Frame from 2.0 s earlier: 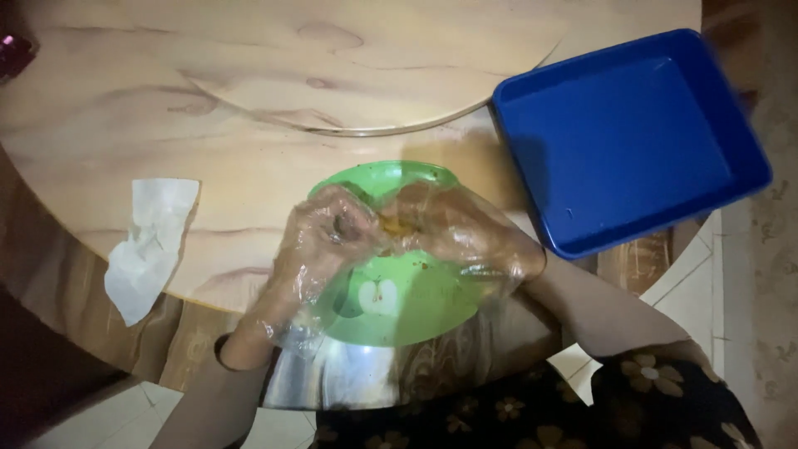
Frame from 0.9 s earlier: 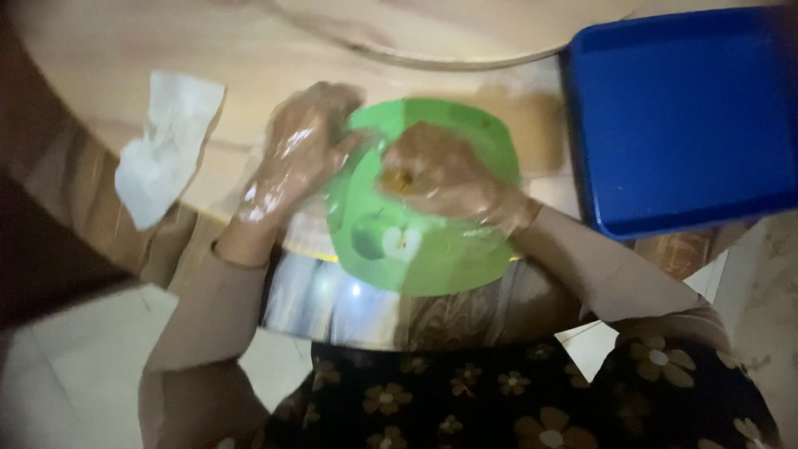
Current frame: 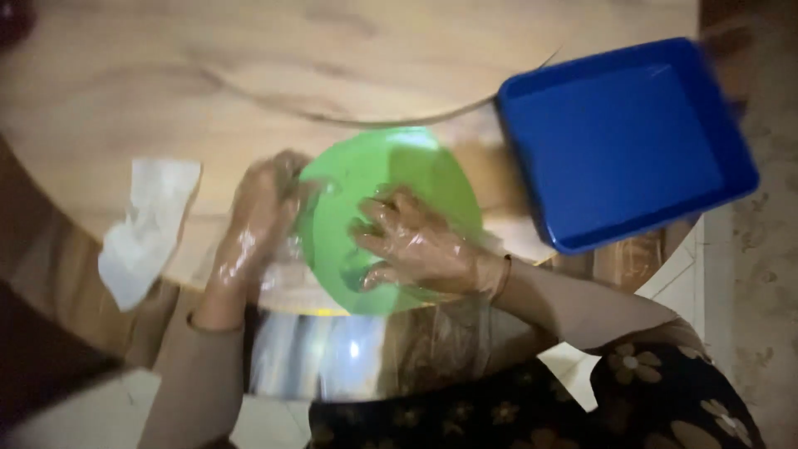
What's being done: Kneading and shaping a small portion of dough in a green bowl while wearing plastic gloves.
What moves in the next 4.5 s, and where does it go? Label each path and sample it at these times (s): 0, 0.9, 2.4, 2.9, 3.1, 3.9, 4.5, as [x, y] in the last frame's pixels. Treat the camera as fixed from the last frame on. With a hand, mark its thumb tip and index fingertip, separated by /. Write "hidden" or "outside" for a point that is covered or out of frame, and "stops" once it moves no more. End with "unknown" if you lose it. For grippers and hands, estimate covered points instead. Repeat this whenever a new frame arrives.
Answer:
orange-brown dough: hidden hidden [374, 272] [395, 233] [392, 237] [385, 249] hidden
left hand: [319, 187]/[319, 169] [340, 193]/[341, 181] stops
right hand: [369, 293]/[353, 235] [355, 275]/[352, 245] [358, 287]/[364, 252] [375, 265]/[363, 230] [379, 277]/[369, 237] [366, 251]/[372, 250] [373, 283]/[374, 252]

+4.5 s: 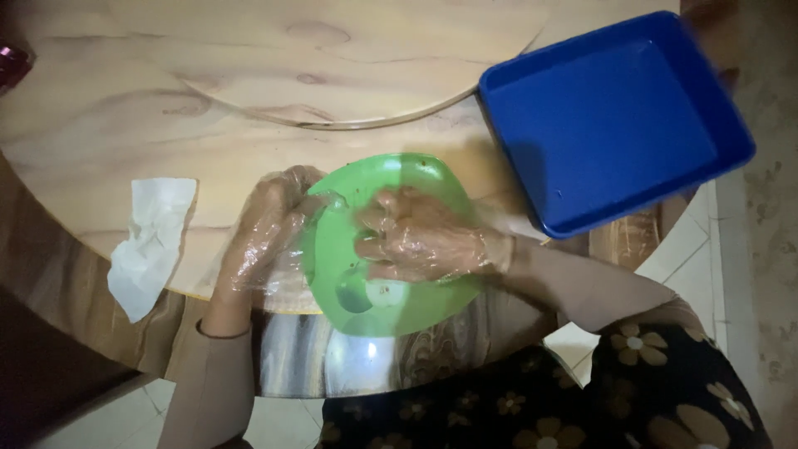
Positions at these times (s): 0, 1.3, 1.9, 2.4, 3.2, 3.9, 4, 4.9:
orange-brown dough: hidden hidden hidden [372, 259] [378, 250] [366, 274] [361, 277] [359, 275]
right hand: [367, 280]/[366, 251] [384, 260]/[385, 238] [353, 263]/[362, 254] [357, 281]/[370, 254] [342, 259]/[366, 255] [352, 292]/[339, 258] [349, 291]/[348, 256] [361, 302]/[326, 260]

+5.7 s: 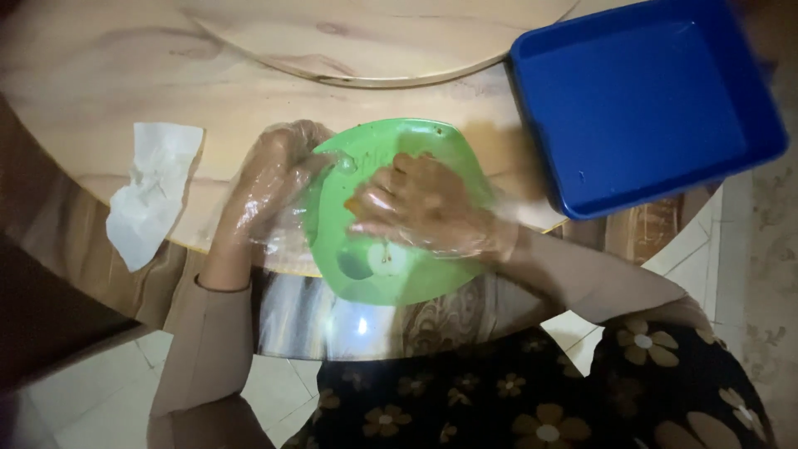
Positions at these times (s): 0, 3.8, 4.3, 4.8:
orange-brown dough: [355, 206] [371, 200] stops
blue plastic tray: [646, 104] hidden [636, 127] [587, 120]
left hand: [334, 149]/[339, 147] [317, 141]/[330, 147] [313, 160]/[315, 166] [305, 144]/[296, 147]

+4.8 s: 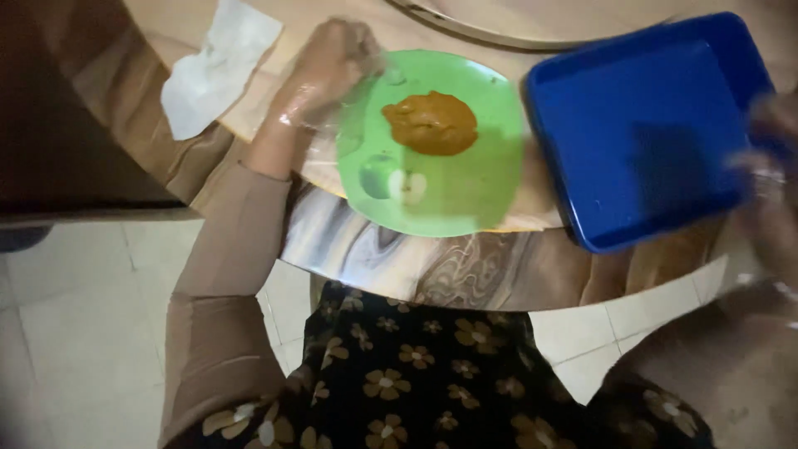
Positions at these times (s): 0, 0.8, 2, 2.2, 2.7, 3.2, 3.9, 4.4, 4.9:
orange-brown dough: [431, 123] [459, 84] hidden hidden [445, 197] [411, 186] [428, 186] [440, 182] [447, 169]
left hand: [384, 67]/[374, 67] [395, 65]/[385, 77] [421, 194]/[397, 149] [405, 207]/[377, 153] [364, 192]/[342, 168] [376, 241]/[360, 204] [380, 234]/[369, 177] [440, 202]/[446, 153] [433, 171]/[429, 159]
right hand: [700, 152]/[723, 101] [420, 82]/[429, 94] [408, 148]/[398, 137] [431, 178]/[409, 145] [435, 208]/[440, 169] [400, 193]/[382, 174] [401, 227]/[399, 117] [459, 168]/[451, 126] [470, 150]/[451, 144]

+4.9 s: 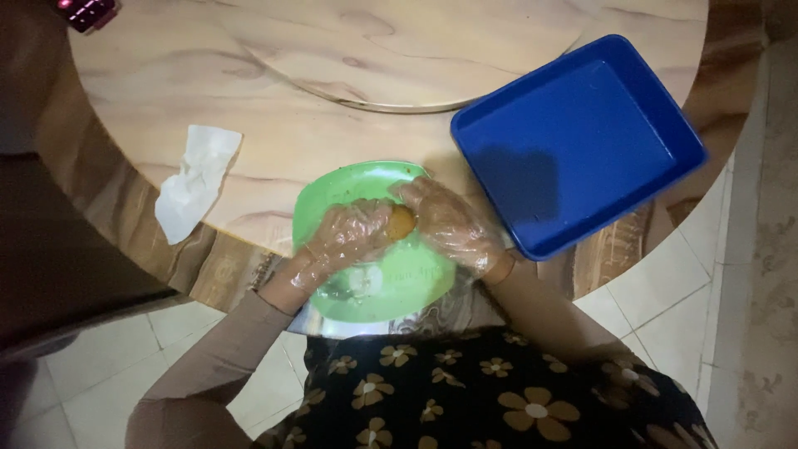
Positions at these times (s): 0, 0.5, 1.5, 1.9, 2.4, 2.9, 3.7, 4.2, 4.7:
orange-brown dough: [399, 223] [398, 224] [395, 225] [397, 227] [400, 229] [404, 230] [360, 238] [361, 211] [362, 223]
left hand: [388, 227]/[383, 217] [420, 259]/[412, 222] [411, 232]/[392, 226] [412, 274]/[406, 225] [396, 220]/[385, 223] [407, 227]/[391, 217] [363, 235]/[380, 226] [375, 230]/[369, 199] [347, 247]/[341, 218]
right hand: [408, 209]/[393, 206] [399, 214]/[390, 206] [408, 220]/[389, 204] [416, 214]/[392, 216] [427, 215]/[402, 199] [398, 236]/[390, 218] [411, 283]/[297, 233] [364, 236]/[349, 183] [379, 236]/[361, 190]

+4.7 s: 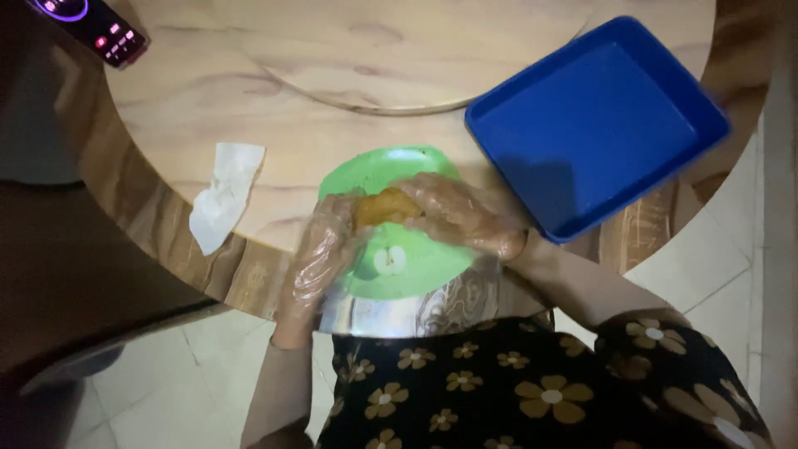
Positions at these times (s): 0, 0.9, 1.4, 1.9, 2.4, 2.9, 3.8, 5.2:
orange-brown dough: [385, 207] [396, 209] [389, 214] [394, 211] [398, 199] [381, 210] [384, 219] [389, 223]
left hand: [372, 232]/[365, 205] [416, 244]/[381, 205] [396, 237]/[380, 206] [406, 231]/[402, 203] [393, 215]/[398, 199] [365, 241]/[366, 214] [356, 255]/[357, 240] [398, 261]/[383, 216]
right hand: [404, 217]/[382, 172] [401, 256]/[376, 191] [406, 224]/[378, 193] [413, 206]/[384, 177] [389, 224]/[355, 186] [392, 223]/[373, 171] [414, 248]/[380, 190] [410, 227]/[390, 203]

